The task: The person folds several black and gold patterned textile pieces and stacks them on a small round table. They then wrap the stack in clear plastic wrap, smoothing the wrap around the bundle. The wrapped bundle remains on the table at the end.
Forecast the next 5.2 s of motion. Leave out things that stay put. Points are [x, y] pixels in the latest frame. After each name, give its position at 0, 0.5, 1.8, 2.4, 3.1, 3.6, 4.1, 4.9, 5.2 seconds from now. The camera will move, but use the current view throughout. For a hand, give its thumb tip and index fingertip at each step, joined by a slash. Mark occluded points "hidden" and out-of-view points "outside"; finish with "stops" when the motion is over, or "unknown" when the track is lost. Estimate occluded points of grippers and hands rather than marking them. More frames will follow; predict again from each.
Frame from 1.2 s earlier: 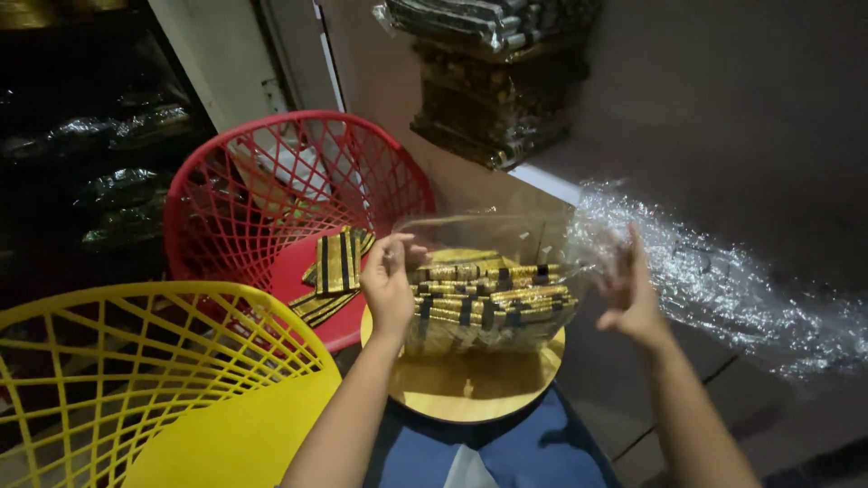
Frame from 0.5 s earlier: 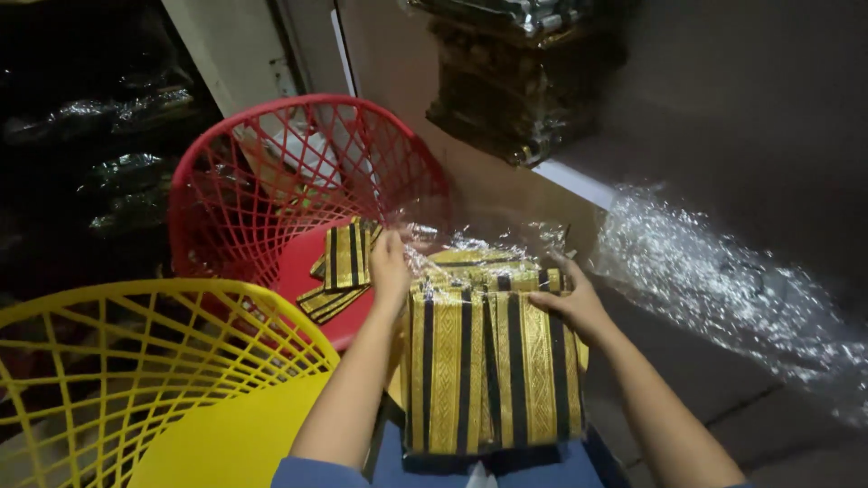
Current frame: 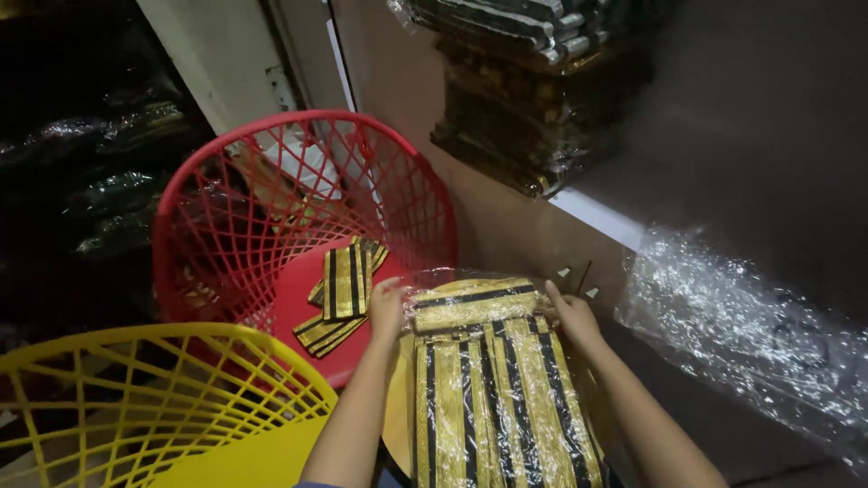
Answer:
black and gold textile bundle in clear plastic: [502, 407] [504, 420] [500, 425] [503, 428] [502, 438] [514, 454] [500, 387] [495, 406] [497, 400]
left hand: [401, 287]/[402, 280] [407, 281]/[409, 281] [399, 315]/[404, 312] [412, 401]/[418, 383] [419, 433]/[433, 392] [424, 462]/[435, 413] [426, 384]/[426, 389] [468, 386]/[417, 342] [492, 365]/[473, 327]
right hand: [548, 286]/[549, 304] [555, 289]/[559, 284] [560, 317]/[560, 310] [575, 388]/[561, 368] [586, 451]/[557, 385] [583, 455]/[571, 416] [586, 361]/[582, 342] [539, 374]/[571, 329] [503, 366]/[504, 330]

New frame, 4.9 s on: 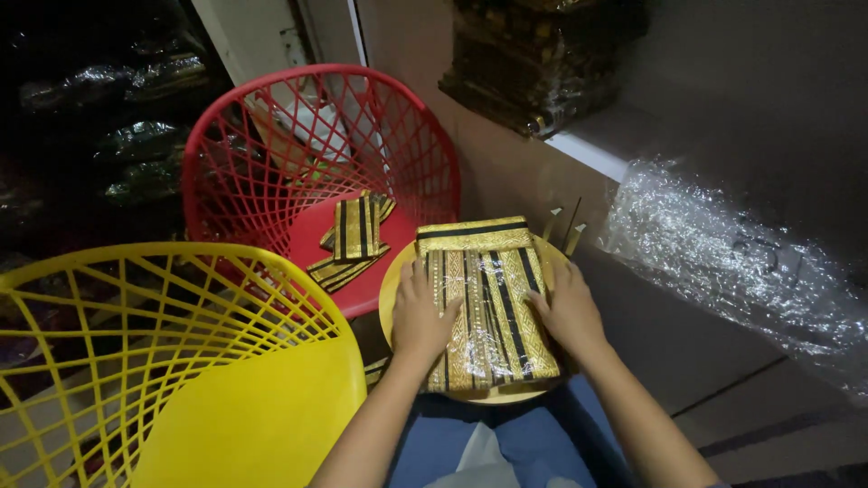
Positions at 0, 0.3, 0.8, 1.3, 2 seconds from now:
left hand: [462, 298]/[417, 260] [484, 285]/[468, 252] [481, 289]/[469, 259] [483, 293]/[469, 265] [432, 322]/[403, 339]
right hand: [527, 294]/[558, 255] [495, 289]/[498, 258] [492, 291]/[497, 260] [492, 292]/[496, 263] [546, 308]/[565, 330]

